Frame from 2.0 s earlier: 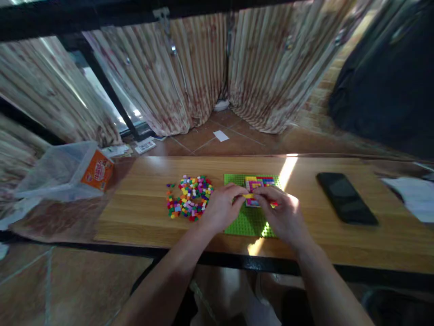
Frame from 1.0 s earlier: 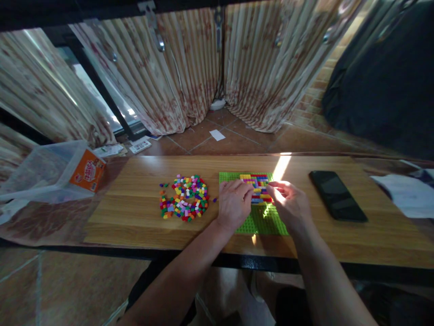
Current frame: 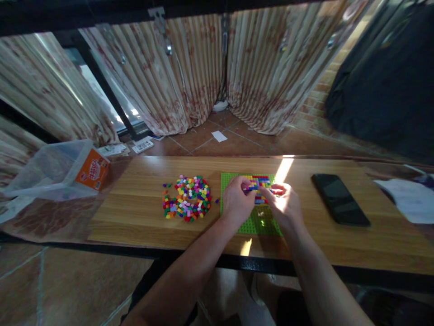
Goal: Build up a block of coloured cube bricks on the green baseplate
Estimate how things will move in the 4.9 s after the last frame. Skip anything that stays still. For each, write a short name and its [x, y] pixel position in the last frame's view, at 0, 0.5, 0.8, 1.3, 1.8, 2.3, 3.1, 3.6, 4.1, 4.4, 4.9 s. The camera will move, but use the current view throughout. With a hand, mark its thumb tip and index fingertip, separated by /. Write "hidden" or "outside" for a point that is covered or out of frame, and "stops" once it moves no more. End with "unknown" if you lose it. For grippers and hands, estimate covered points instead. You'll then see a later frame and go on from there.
left hand: [252, 192]/[251, 187] [194, 176]/[199, 174] [173, 193]/[180, 192] [180, 193]/[188, 190] [183, 187]/[188, 184] [191, 183]/[194, 185] [264, 194]/[264, 196] [261, 195]/[265, 195] [261, 193]/[265, 194] [261, 194]/[264, 193] [256, 195]/[260, 186]
right hand: [259, 186]/[269, 187] [274, 180]/[274, 182] [274, 184]/[275, 182] [269, 185]/[270, 184] [269, 185]/[269, 184] [269, 183]/[268, 184] [270, 183]/[266, 182] [271, 183]/[266, 182] [270, 183]/[265, 182] [269, 184]/[265, 183] [265, 192]/[265, 183]

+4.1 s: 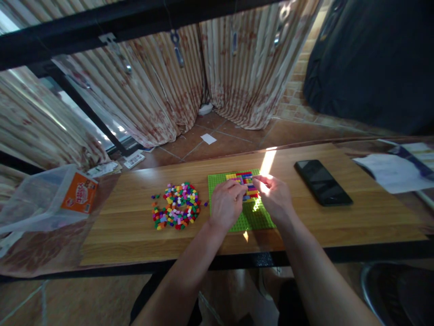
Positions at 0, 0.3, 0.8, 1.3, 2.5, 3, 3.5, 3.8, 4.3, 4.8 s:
left hand: [245, 190]/[250, 191] [246, 191]/[249, 190] [242, 193]/[244, 184] [244, 197]/[246, 187] [193, 209]/[196, 210] [227, 197]/[236, 198] [233, 195]/[240, 186] [237, 195]/[241, 183] [241, 192]/[243, 182] [239, 192]/[242, 181]
right hand: [252, 179]/[250, 179] [252, 180]/[250, 180] [250, 188]/[250, 180] [249, 187]/[250, 181] [252, 182]/[253, 179] [254, 181]/[253, 178] [253, 181]/[253, 178] [253, 180]/[252, 178] [252, 181]/[252, 179] [242, 188]/[249, 176]

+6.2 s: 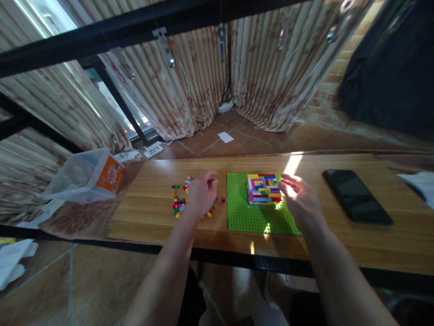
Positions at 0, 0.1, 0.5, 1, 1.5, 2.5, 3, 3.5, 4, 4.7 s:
left hand: [215, 180]/[219, 175] [204, 182]/[209, 179] [188, 193]/[195, 191] [197, 195]/[200, 195] [240, 200]/[240, 200] [263, 200]/[263, 203] [261, 201]/[266, 195] [262, 200]/[264, 194] [262, 199]/[263, 194] [217, 181]/[219, 174]
right hand: [276, 180]/[279, 176] [275, 180]/[276, 176] [259, 187]/[262, 178] [256, 190]/[259, 182] [272, 181]/[272, 180] [274, 184]/[271, 180] [265, 190]/[266, 180] [266, 195]/[266, 181] [268, 196]/[266, 181] [272, 187]/[271, 179]

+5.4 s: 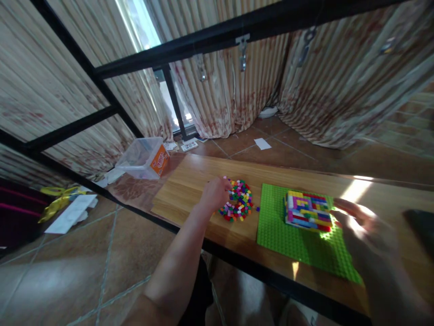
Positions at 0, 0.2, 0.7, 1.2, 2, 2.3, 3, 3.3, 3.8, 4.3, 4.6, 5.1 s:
purple brick: hidden hidden hidden hidden [279, 201] [283, 201] [292, 208] [296, 207] hidden hidden hidden hidden
purple brick: hidden hidden hidden hidden [281, 201] [286, 201] [320, 200] [336, 200] [346, 197] [333, 200] [326, 199] hidden
left hand: [223, 192]/[232, 192] [218, 190]/[224, 189] [224, 195]/[229, 190] [230, 188]/[232, 193] [277, 203]/[280, 204] [282, 204]/[284, 205] [287, 210]/[295, 210] [290, 211]/[295, 208] [299, 209]/[302, 211] [298, 209]/[300, 214] [299, 213]/[298, 216] [281, 203]/[289, 200]
right hand: [334, 211]/[330, 203] [331, 212]/[328, 204] [325, 212]/[324, 204] [327, 208]/[327, 202] [285, 205]/[275, 199] [290, 205]/[280, 201] [327, 202]/[327, 202] [329, 204]/[330, 201] [342, 201]/[338, 198] [332, 204]/[327, 202] [325, 204]/[321, 202] [306, 207]/[300, 206]

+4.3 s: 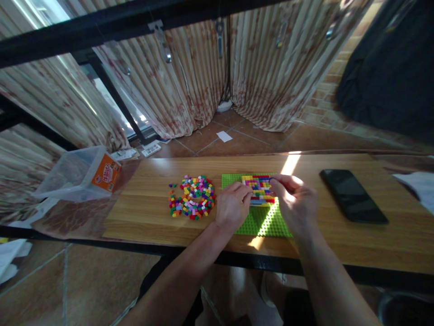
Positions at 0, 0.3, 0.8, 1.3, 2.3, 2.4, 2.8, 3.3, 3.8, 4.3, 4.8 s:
left hand: [250, 193]/[253, 196] [252, 196]/[252, 199] [236, 191]/[242, 186] [242, 196]/[249, 195] [245, 197]/[250, 197] [245, 198]/[250, 197] [241, 197]/[245, 193] [201, 191]/[200, 191] [203, 191]/[204, 191] [234, 193]/[238, 195] [244, 193]/[247, 193]
right hand: [271, 182]/[268, 181] [267, 183]/[265, 182] [255, 190]/[251, 189] [252, 191]/[248, 189] [253, 187]/[251, 188] [253, 187]/[251, 188] [253, 188]/[255, 186] [264, 183]/[265, 184] stops

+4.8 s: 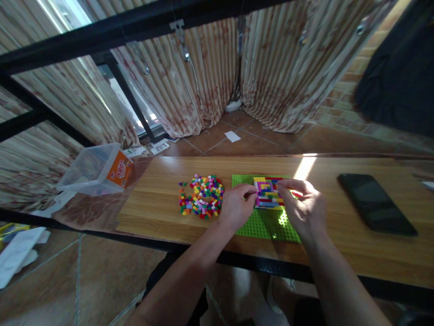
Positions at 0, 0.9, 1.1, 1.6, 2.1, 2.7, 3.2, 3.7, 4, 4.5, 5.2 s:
red brick: hidden hidden hidden hidden hidden hidden [233, 178] [258, 188] [259, 189] [259, 190] [288, 183]
left hand: [255, 194]/[259, 195] [254, 195]/[258, 186] [253, 195]/[258, 187] [227, 184]/[229, 175] [219, 183]/[219, 183] [216, 187]/[216, 185] [234, 181]/[233, 181] [255, 192]/[260, 182] [255, 191]/[261, 186] [255, 192]/[262, 190] [251, 196]/[259, 195]
right hand: [279, 184]/[278, 185] [260, 188]/[262, 186] [260, 188]/[261, 186] [260, 187]/[261, 186] [268, 186]/[267, 185] [269, 186]/[267, 185] [265, 187]/[261, 185] [260, 191]/[258, 186] [261, 192]/[255, 185] [262, 193]/[255, 189] [287, 186]/[283, 185]

